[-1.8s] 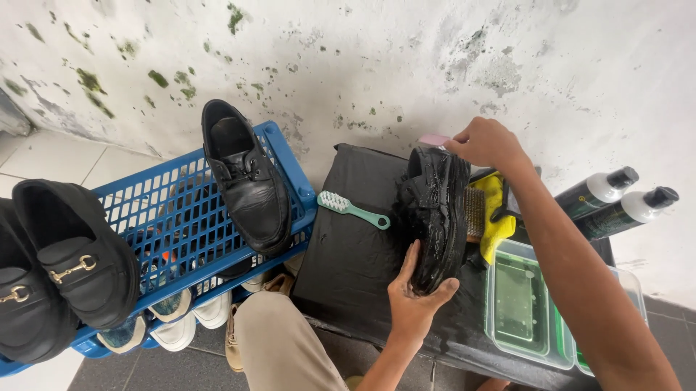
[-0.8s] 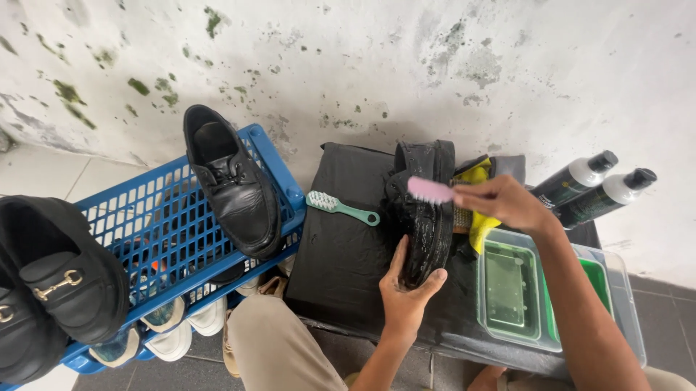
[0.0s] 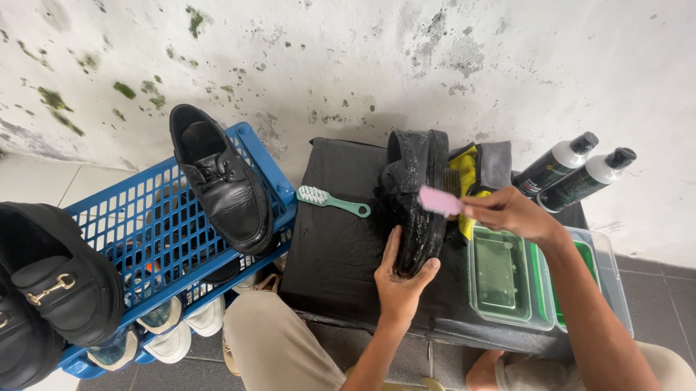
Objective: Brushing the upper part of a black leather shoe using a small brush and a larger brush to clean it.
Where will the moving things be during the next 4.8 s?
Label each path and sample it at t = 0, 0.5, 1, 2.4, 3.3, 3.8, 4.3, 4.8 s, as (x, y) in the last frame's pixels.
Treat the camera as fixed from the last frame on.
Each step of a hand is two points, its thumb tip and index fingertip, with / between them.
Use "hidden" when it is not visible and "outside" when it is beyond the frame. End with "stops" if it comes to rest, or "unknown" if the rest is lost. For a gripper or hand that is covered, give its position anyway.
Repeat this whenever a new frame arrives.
pink scrub brush: (449, 203) (441, 171) (444, 208) (428, 144) (435, 151) (414, 200) (395, 226) (393, 229)
wet black leather lace-up shoe: (414, 201) (414, 205) (412, 196) (411, 199) (413, 195) (416, 188) (414, 176) (421, 173)
left hand: (434, 264)/(401, 230) (433, 259)/(398, 230) (427, 262)/(398, 229) (430, 261)/(401, 227) (430, 259)/(400, 225) (441, 267)/(413, 230) (441, 266)/(418, 232) (436, 263)/(415, 235)
right hand: (468, 213)/(456, 210) (454, 187)/(456, 174) (463, 220)/(454, 216) (441, 157)/(441, 148) (449, 163)/(451, 155) (432, 205)/(433, 196) (415, 217)/(420, 226) (413, 227)/(421, 230)

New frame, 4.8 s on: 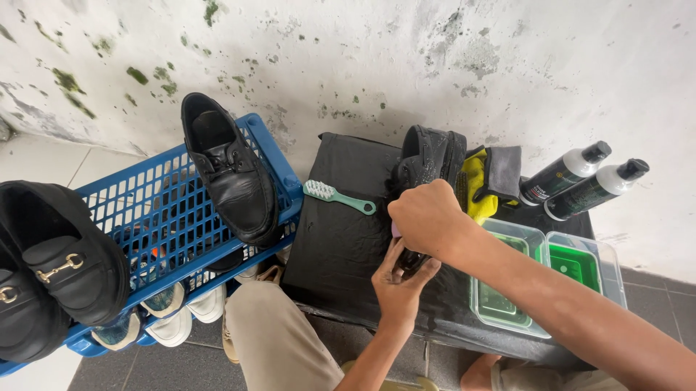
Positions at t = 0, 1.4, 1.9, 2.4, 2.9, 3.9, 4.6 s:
pink scrub brush: (395, 228) (435, 157) (429, 162) (440, 142) (430, 182) (445, 134) (439, 144)
wet black leather lace-up shoe: (427, 174) (422, 200) (415, 199) (420, 195) stops
left hand: (437, 265)/(417, 236) (429, 254)/(400, 225) (431, 256)/(398, 224) (430, 255)/(399, 221) (432, 260)/(404, 225) (426, 259)/(397, 225) (430, 255)/(398, 222)
right hand: (415, 228)/(424, 231) (458, 167)/(450, 163) (448, 172)/(445, 166) (445, 154)/(447, 154) (444, 197)/(448, 198) (456, 145)/(465, 161) (447, 160)/(456, 177)

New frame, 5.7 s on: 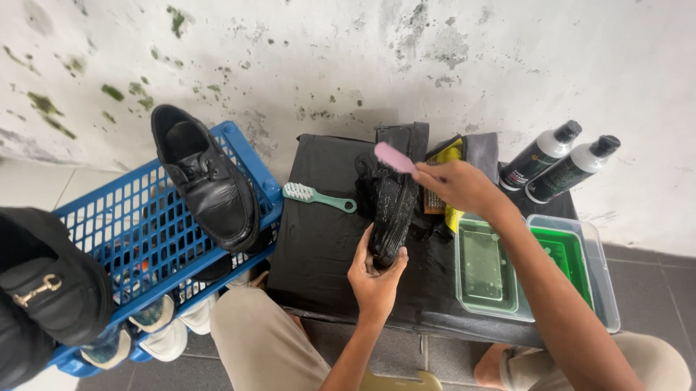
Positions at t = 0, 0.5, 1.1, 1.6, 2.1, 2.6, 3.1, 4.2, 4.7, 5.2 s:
pink scrub brush: (403, 163) (422, 186) (427, 187) (415, 215) (417, 192) (406, 224) (410, 226) (420, 198) (417, 203) (419, 189)
wet black leather lace-up shoe: (391, 195) (401, 195) (400, 192) (399, 186) (397, 190) (398, 187) (399, 188) (402, 186) stops
left hand: (406, 250)/(373, 224) (412, 260)/(380, 226) (409, 255)/(378, 223) (411, 256)/(379, 222) (411, 257)/(379, 220) (411, 260)/(381, 223) (411, 261)/(380, 224) (415, 251)/(385, 217) (425, 242)/(388, 204) (421, 241)/(387, 205)
right hand: (420, 176)/(414, 172) (440, 210)/(437, 191) (452, 201)/(441, 192) (444, 222)/(434, 213) (443, 212)/(441, 196) (436, 236)/(426, 222) (438, 237)/(427, 224) (440, 218)/(439, 196) (440, 222)/(436, 201) (439, 210)/(439, 191)

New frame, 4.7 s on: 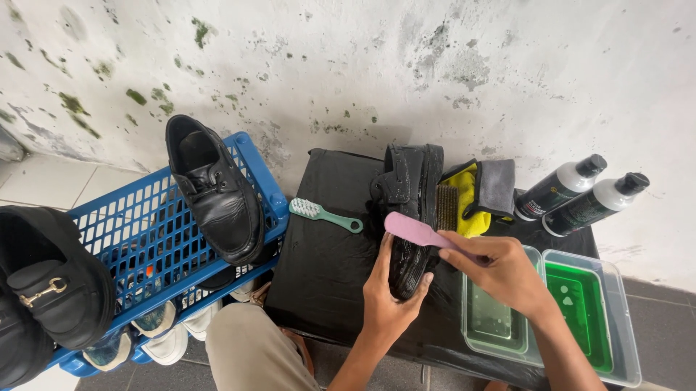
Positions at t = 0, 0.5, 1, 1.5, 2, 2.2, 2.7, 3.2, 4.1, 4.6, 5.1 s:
pink scrub brush: (423, 234) (425, 218) (421, 235) (420, 236) (426, 224) (423, 239) (411, 222) (409, 226) (400, 218) (411, 227) (403, 250)
right hand: (447, 256)/(444, 233) (446, 243)/(447, 222) (444, 255)/(439, 233) (447, 261)/(435, 237) (449, 251)/(443, 227) (450, 259)/(438, 236) (435, 246)/(424, 226) (435, 251)/(421, 227) (423, 240)/(411, 218) (435, 256)/(424, 230) (431, 271)/(416, 249)

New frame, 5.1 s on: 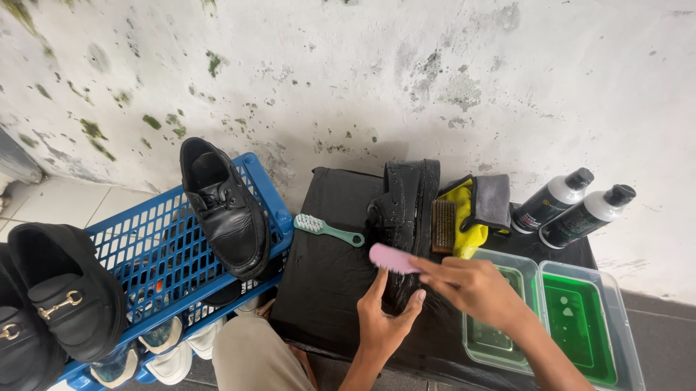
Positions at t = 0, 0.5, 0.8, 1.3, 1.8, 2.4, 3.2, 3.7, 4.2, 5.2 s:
pink scrub brush: (401, 262) (411, 242) (411, 243) (403, 275) (418, 233) (406, 266) (418, 234) (414, 258) (416, 246) (412, 253)
left hand: (421, 296)/(394, 259) (421, 299)/(386, 258) (421, 298)/(386, 258) (420, 301)/(403, 270) (421, 298)/(386, 257) (421, 298)/(397, 264) (420, 298)/(384, 258) stops
right hand: (428, 283)/(413, 260) (437, 265)/(424, 243) (436, 264)/(428, 248) (432, 295)/(416, 276) (443, 256)/(431, 236) (437, 284)/(420, 268) (442, 259)/(433, 237) (436, 281)/(423, 260) (440, 268)/(428, 245) (437, 275)/(423, 253)

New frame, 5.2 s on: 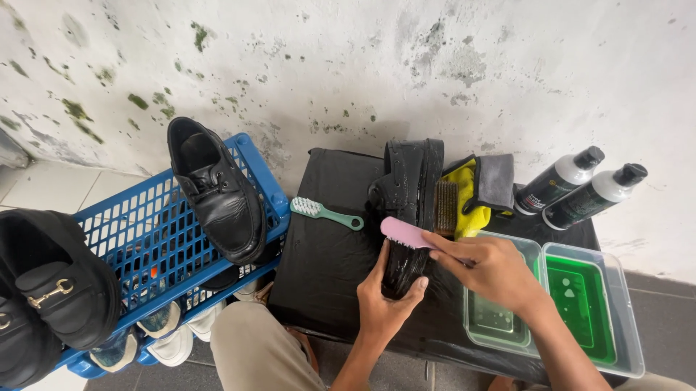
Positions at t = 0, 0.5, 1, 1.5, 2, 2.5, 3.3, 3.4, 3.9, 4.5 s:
pink scrub brush: (414, 236) (408, 264) (415, 228) (414, 246) (419, 228) (405, 264) (415, 232) (420, 220) (409, 280) (396, 286)
left hand: (423, 283)/(388, 242) (425, 285)/(405, 259) (424, 286)/(388, 245) (424, 287)/(395, 246) (423, 286)/(388, 246) (421, 285)/(403, 264) (420, 285)/(386, 247) (422, 285)/(387, 247) (423, 291)/(385, 248) (426, 294)/(354, 243)
right hand: (440, 259)/(426, 236) (438, 282)/(422, 263) (442, 253)/(431, 232) (441, 267)/(428, 245) (443, 260)/(432, 233) (443, 289)/(414, 267) (441, 262)/(425, 236) (444, 249)/(433, 223) (439, 298)/(420, 282) (433, 301)/(415, 291)

